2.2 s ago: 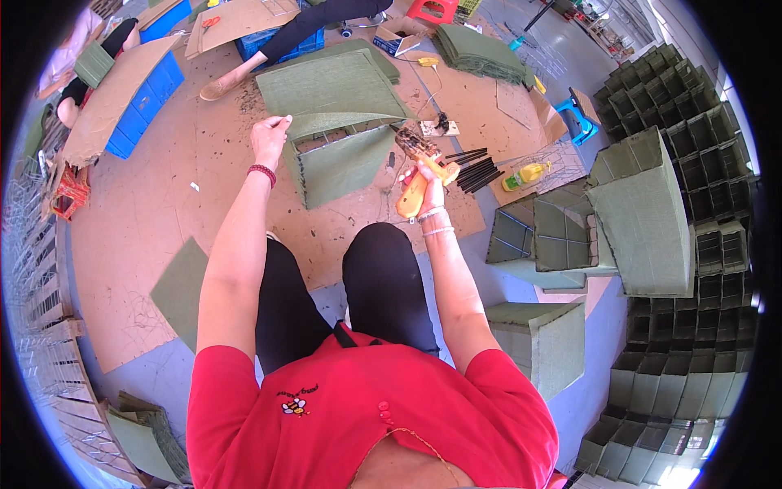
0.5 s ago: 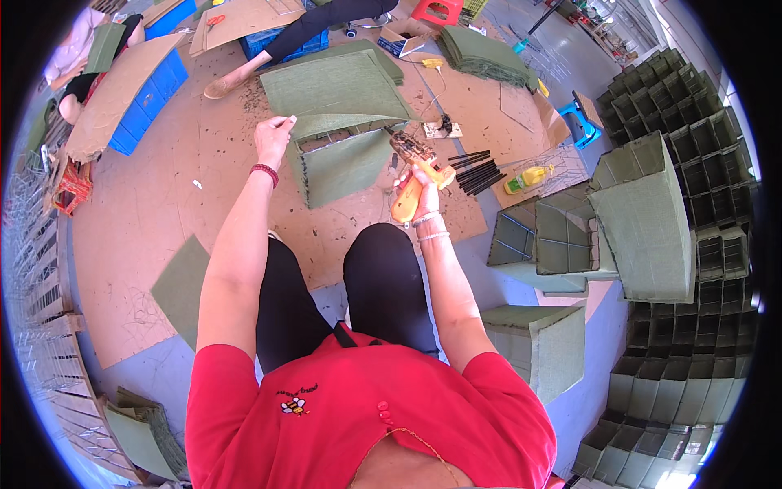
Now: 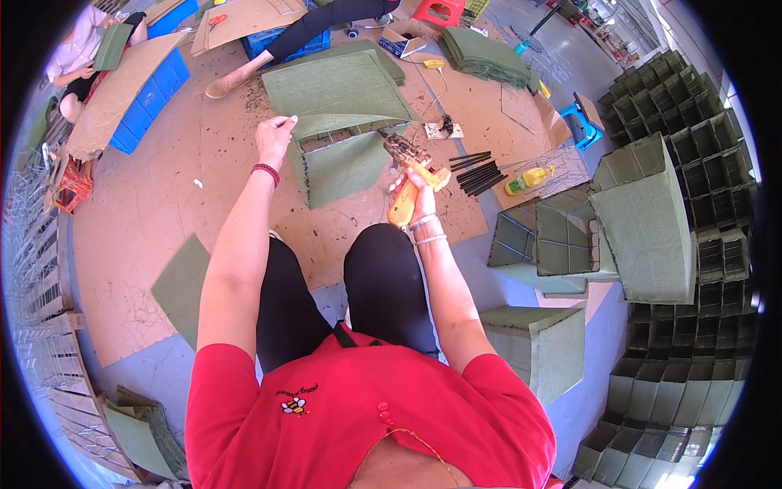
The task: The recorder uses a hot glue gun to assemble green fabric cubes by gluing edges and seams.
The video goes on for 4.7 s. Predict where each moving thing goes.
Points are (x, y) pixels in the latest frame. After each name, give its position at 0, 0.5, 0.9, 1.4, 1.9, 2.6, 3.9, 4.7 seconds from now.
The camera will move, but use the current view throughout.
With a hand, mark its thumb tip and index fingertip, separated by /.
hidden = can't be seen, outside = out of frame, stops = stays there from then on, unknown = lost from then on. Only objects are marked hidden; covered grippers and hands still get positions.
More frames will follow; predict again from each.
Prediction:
orange hot glue gun: (413, 165) (407, 164) (406, 165) (401, 165) (402, 165) (398, 166) (383, 170) (371, 168)
right hand: (410, 169)/(406, 170) (405, 171)/(401, 172) (403, 173)/(399, 172) (399, 173)/(395, 176) (400, 172)/(395, 177) (393, 176)/(390, 177) (378, 184)/(376, 186) (366, 185)/(367, 187)

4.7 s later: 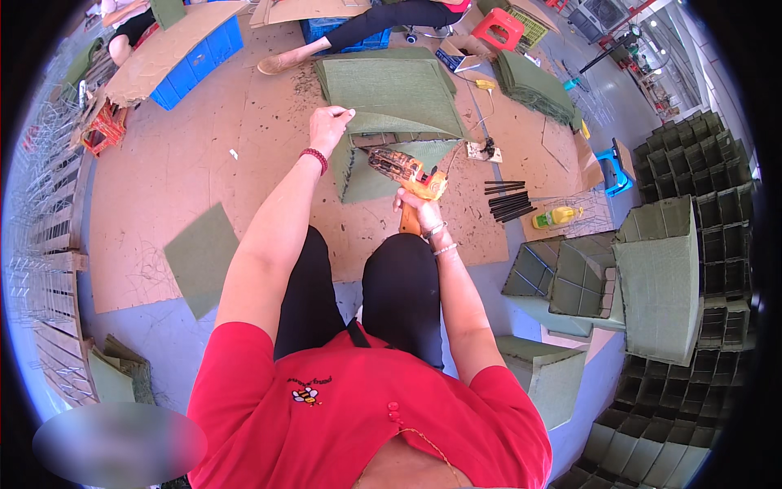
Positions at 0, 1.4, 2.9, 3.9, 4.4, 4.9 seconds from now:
orange hot glue gun: (408, 176) (429, 177) (440, 177) (458, 178) (468, 180) (475, 179)
right hand: (400, 192)/(400, 194) (416, 192)/(415, 192) (425, 190)/(424, 189) (441, 187)/(439, 185) (451, 184)/(450, 182) (460, 182)/(460, 181)

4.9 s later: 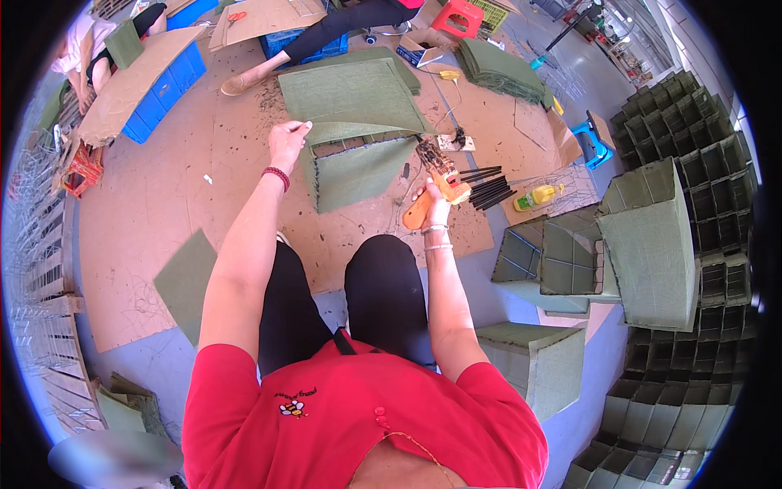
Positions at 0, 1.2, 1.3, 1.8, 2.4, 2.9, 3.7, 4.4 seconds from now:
orange hot glue gun: (440, 175) (453, 208) (463, 200) (442, 199) (427, 237) (412, 225) stops
left hand: (311, 123)/(307, 128) (309, 152)/(309, 149) (308, 160)/(310, 156) (306, 165)/(308, 162) (299, 175)/(302, 170) (283, 178)/(284, 174) (291, 180)/(296, 175) (290, 183)/(298, 172)
right hand: (429, 180)/(429, 178) (446, 210)/(440, 209) (457, 203)/(447, 199) (437, 207)/(432, 203) (422, 246)/(430, 248) (389, 174)/(392, 160) (425, 146)/(422, 154) (420, 150)/(416, 157)

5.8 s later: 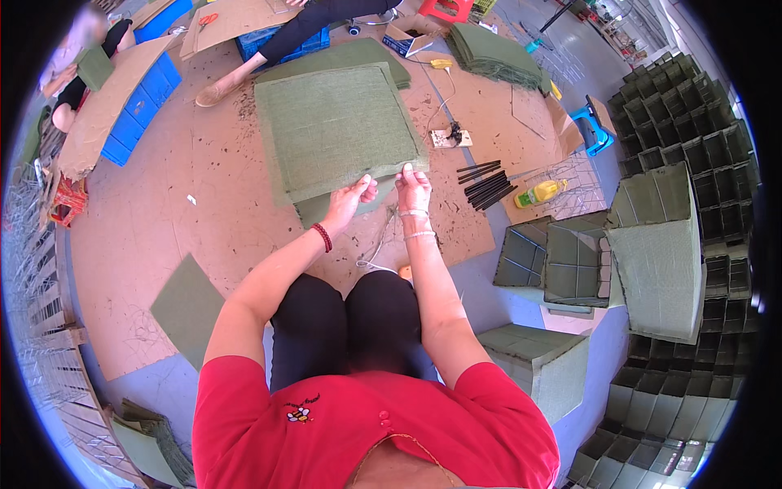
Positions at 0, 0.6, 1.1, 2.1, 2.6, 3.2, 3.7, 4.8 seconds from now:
left hand: (365, 177)/(374, 186) (364, 175)/(372, 185) (364, 176)/(372, 184) (352, 176)/(362, 183) (350, 176)/(361, 184) (336, 181)/(348, 192) (333, 176)/(343, 188) (319, 185)/(328, 197)
right hand: (406, 165)/(405, 170) (402, 164)/(401, 170) (414, 160)/(414, 167) (381, 167)/(380, 173) (376, 170)/(376, 175) (351, 178)/(353, 182) (344, 170)/(346, 178) (329, 179)/(330, 187)

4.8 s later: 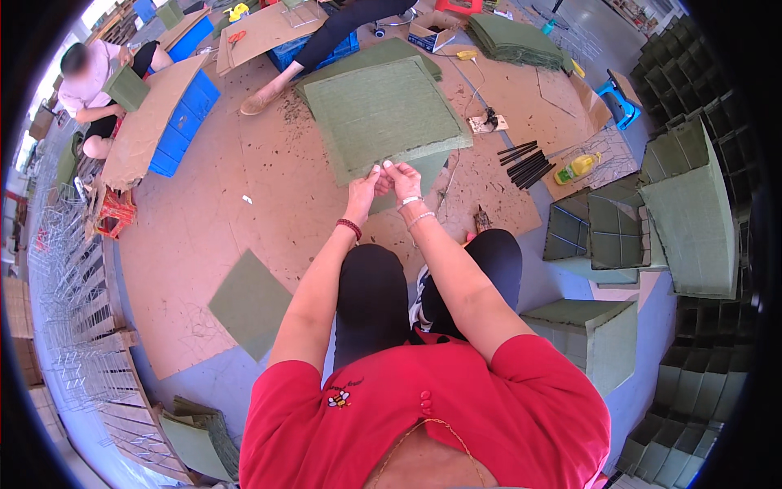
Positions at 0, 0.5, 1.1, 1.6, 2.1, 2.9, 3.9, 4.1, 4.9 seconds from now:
orange hot glue gun: (480, 225) (480, 225) (480, 225) (480, 225) (482, 230) (484, 234) (473, 98) (469, 115) (478, 201)
green fabric cube: (385, 126) (387, 126) (388, 126) (387, 128) (369, 142) stops
left hand: (378, 167)/(387, 178) (365, 172)/(372, 180) (358, 175)/(361, 180) (323, 156)/(329, 158) (376, 186)/(375, 186) (370, 196)/(374, 206) (387, 183)/(392, 192) (387, 182)/(392, 190) (387, 176)/(391, 182)
right hand: (386, 162)/(388, 169) (371, 167)/(374, 174) (366, 171)/(368, 175) (454, 155)/(458, 153) (436, 120)/(428, 115) (463, 248)/(475, 240) (459, 139)/(471, 130) (462, 156)/(473, 147) (474, 221)/(482, 210)

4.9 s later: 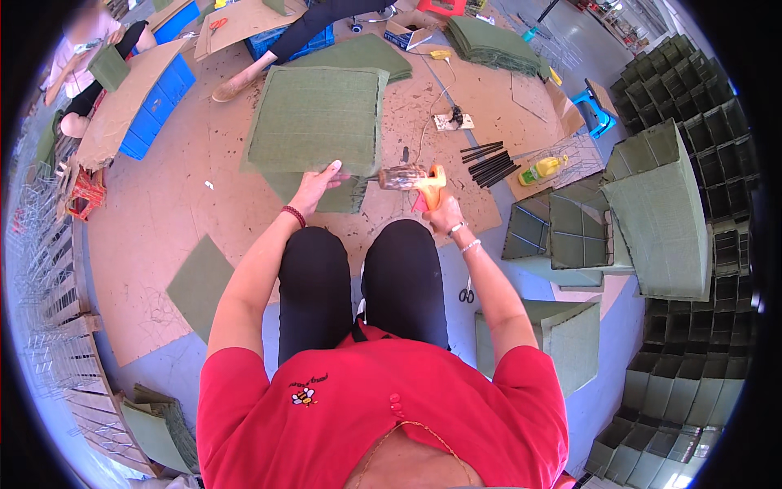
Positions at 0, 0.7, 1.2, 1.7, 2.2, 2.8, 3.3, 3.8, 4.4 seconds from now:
orange hot glue gun: (414, 182) (415, 159) (464, 150) (479, 167) (350, 217) (322, 208) stops
green fabric cube: (318, 131) (330, 133) (335, 127) (335, 132) stops
left hand: (338, 163)/(343, 170) (309, 190)/(310, 171) (300, 169)/(306, 162) (300, 153)/(302, 150) (296, 153)/(294, 150) (291, 154)/(288, 151) stops
right hand: (426, 213)/(435, 203) (395, 180)/(396, 174) (441, 162)/(452, 156) (455, 193)/(459, 163) (338, 235)/(336, 225) (311, 224)/(311, 221) stops

